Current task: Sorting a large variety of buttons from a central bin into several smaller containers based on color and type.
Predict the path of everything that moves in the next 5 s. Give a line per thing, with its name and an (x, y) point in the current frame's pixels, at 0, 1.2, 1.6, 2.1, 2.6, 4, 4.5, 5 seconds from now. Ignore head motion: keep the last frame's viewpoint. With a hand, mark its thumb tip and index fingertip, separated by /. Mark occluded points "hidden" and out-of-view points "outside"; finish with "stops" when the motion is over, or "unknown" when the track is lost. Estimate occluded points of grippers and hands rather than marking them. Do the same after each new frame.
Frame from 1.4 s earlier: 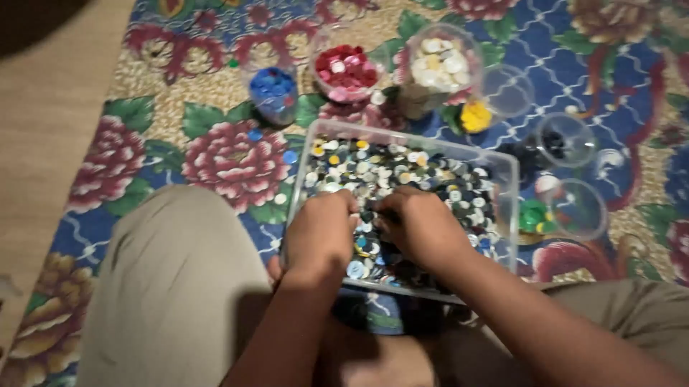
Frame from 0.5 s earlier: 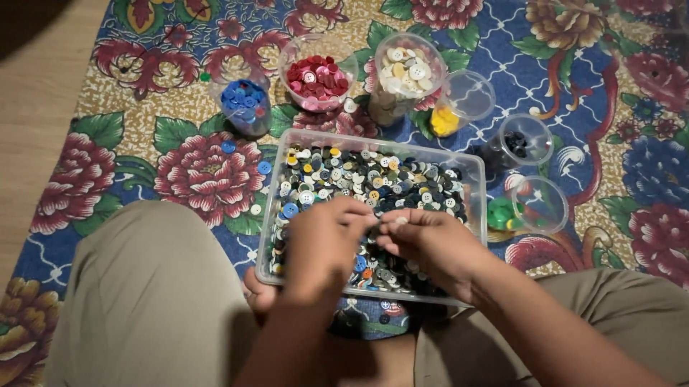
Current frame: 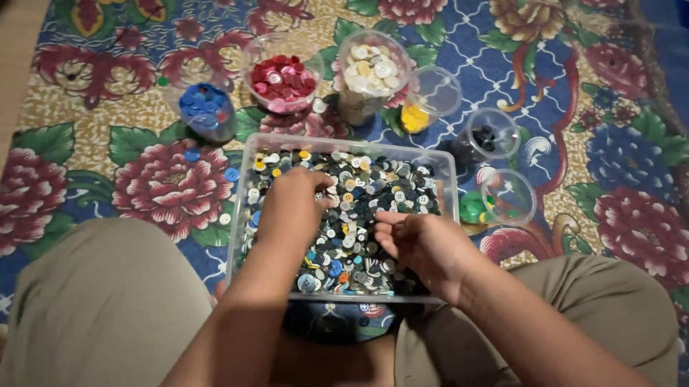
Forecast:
small bunch of white buttons: hidden (357, 224) (385, 230) (421, 200) hidden hidden hidden hidden
left hand: (326, 205)/(330, 189) (348, 234)/(350, 223) (377, 229)/(384, 219) (370, 223)/(357, 199) (360, 255)/(365, 231) (342, 211)/(334, 174) (342, 232)/(346, 205) (334, 244)/(346, 209)
right hand: (402, 232)/(380, 218) (381, 210)/(364, 217) (395, 213)/(380, 219) (442, 192)/(414, 189) (473, 60)/(438, 64) (428, 234)/(419, 206) (427, 230)/(408, 210) (425, 214)/(429, 221)

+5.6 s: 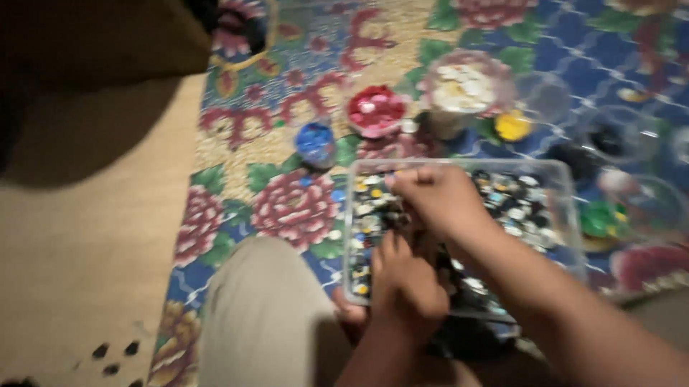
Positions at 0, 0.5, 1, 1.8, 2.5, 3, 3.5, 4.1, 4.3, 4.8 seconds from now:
left hand: (439, 277)/(421, 243) (436, 274)/(424, 236) (441, 278)/(441, 270) (435, 293)/(448, 269) (466, 259)/(481, 239) (433, 269)/(441, 252) (418, 257)/(421, 229) (416, 226)/(423, 208) (420, 260)/(427, 248) (414, 265)/(422, 255)
right hand: (394, 184)/(394, 195) (352, 140)/(343, 144) (542, 259)/(520, 235) (502, 228)/(508, 219) (622, 150)/(616, 142) (529, 242)/(507, 254) (523, 273)/(498, 248) (514, 267)/(482, 242) (507, 249)/(490, 233) (488, 274)/(479, 264)

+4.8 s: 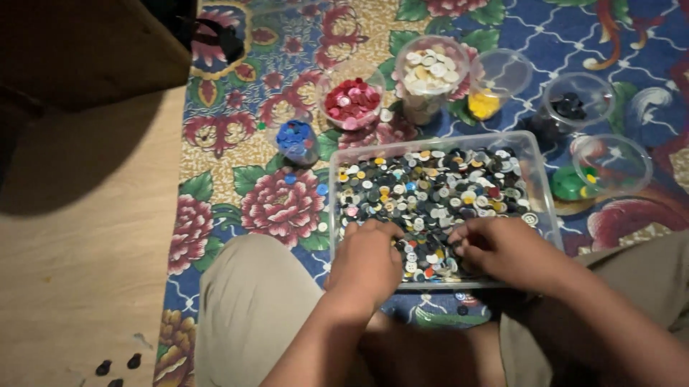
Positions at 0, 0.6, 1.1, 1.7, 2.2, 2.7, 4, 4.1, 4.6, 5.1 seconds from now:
small white button: hidden hidden hidden (436, 259) (456, 257) (442, 251) (425, 67) hidden hidden hidden
left hand: (390, 253)/(398, 243) (391, 259)/(399, 250) (448, 272)/(454, 265) (430, 261)/(434, 253) (451, 261)/(456, 252) (432, 252)/(439, 249) (425, 74)/(421, 67) (425, 90)/(415, 75) (418, 242)/(419, 222) (447, 274)/(455, 258)
right hand: (463, 255)/(454, 247) (481, 256)/(468, 245) (495, 224)/(487, 213) (480, 265)/(467, 256) (468, 255)/(460, 261) (456, 250)/(450, 247) (497, 236)/(494, 228) (495, 235)/(491, 225) (521, 221)/(502, 207) (507, 275)/(484, 263)

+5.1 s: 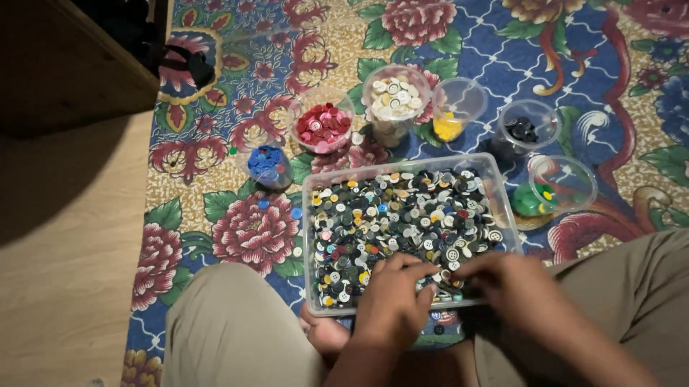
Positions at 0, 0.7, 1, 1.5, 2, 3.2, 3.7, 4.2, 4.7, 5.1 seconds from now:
black button: hidden (459, 210) (521, 125) hidden hidden hidden hidden hidden hidden hidden
left hand: (427, 290)/(435, 274) (425, 297)/(415, 252) (420, 295)/(413, 251) (400, 291)/(412, 258) (386, 267)/(387, 249) (421, 260)/(419, 224) (376, 219)/(357, 181) (406, 253)/(404, 219) (404, 275)/(407, 268) (414, 300)/(417, 306)
right hand: (484, 289)/(462, 278) (471, 205)/(461, 214) (536, 126)/(522, 125) (474, 243)/(457, 225) (419, 270)/(417, 229) (442, 254)/(414, 242) (449, 204)/(429, 180) (430, 243)/(415, 232) (505, 272)/(467, 274) (474, 307)/(448, 303)

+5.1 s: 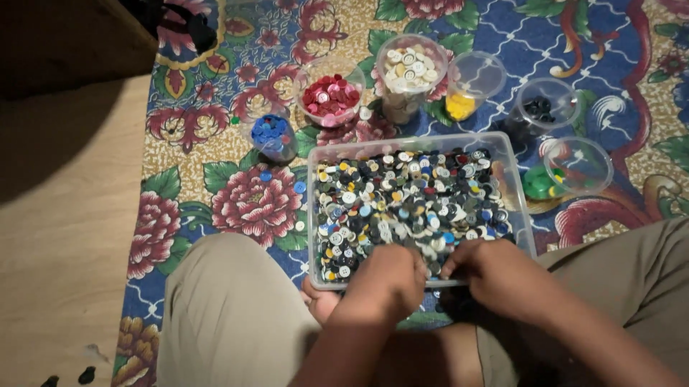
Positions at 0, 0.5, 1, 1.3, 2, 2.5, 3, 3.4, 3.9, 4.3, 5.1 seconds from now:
black button: hidden hidden hidden hidden hidden hidden hidden hidden (471, 227) (480, 220) (567, 88)
left hand: (416, 272)/(419, 279) (391, 248)/(394, 241) (390, 228)/(393, 214) (385, 223)/(391, 208) (414, 225)/(415, 217) (439, 226)/(449, 213) (438, 223)/(437, 227) (402, 221)/(391, 222) (404, 226)/(390, 228) (465, 229)/(468, 221) (412, 237)/(423, 213)
right hand: (475, 280)/(449, 277) (473, 213)/(476, 190) (447, 233)/(439, 221) (477, 226)/(463, 217) (434, 230)/(429, 219) (499, 193)/(490, 192) (521, 190)/(503, 182) (523, 190)/(504, 202) (481, 234)/(479, 230) (494, 216)/(463, 210) (584, 89)/(558, 91)

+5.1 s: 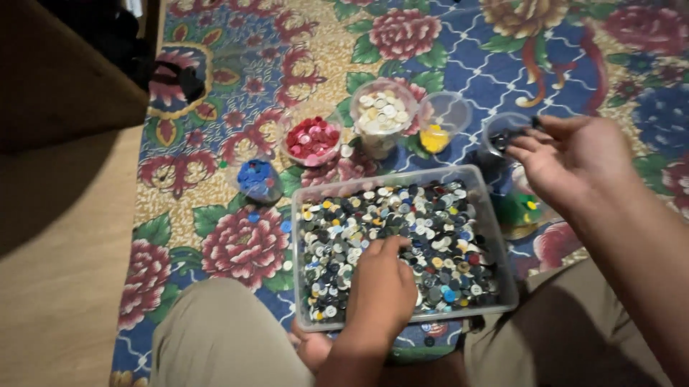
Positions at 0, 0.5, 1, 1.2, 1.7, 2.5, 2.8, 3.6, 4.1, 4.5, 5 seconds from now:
small bunch of black buttons: hidden hidden hidden hidden hidden hidden (352, 246) (443, 240) (525, 197) (513, 138) hidden
left hand: (398, 269)/(408, 244) (413, 262)/(380, 229) (326, 253)/(326, 230) (316, 252)/(316, 232) (325, 220)/(329, 208) (311, 239)/(312, 228) (336, 240)/(328, 236) (396, 248)/(392, 232) (339, 258)/(344, 247) (374, 265)/(385, 246) (362, 268)/(374, 260)
right hand: (549, 125)/(528, 125) (487, 261)/(452, 256) (471, 288)/(436, 277) (436, 284)/(408, 273) (434, 282)/(409, 265) (427, 283)/(401, 264) (370, 246)/(363, 227) (454, 227)/(437, 224) (536, 183)/(520, 172) (574, 97)/(554, 113) (476, 260)/(465, 256)

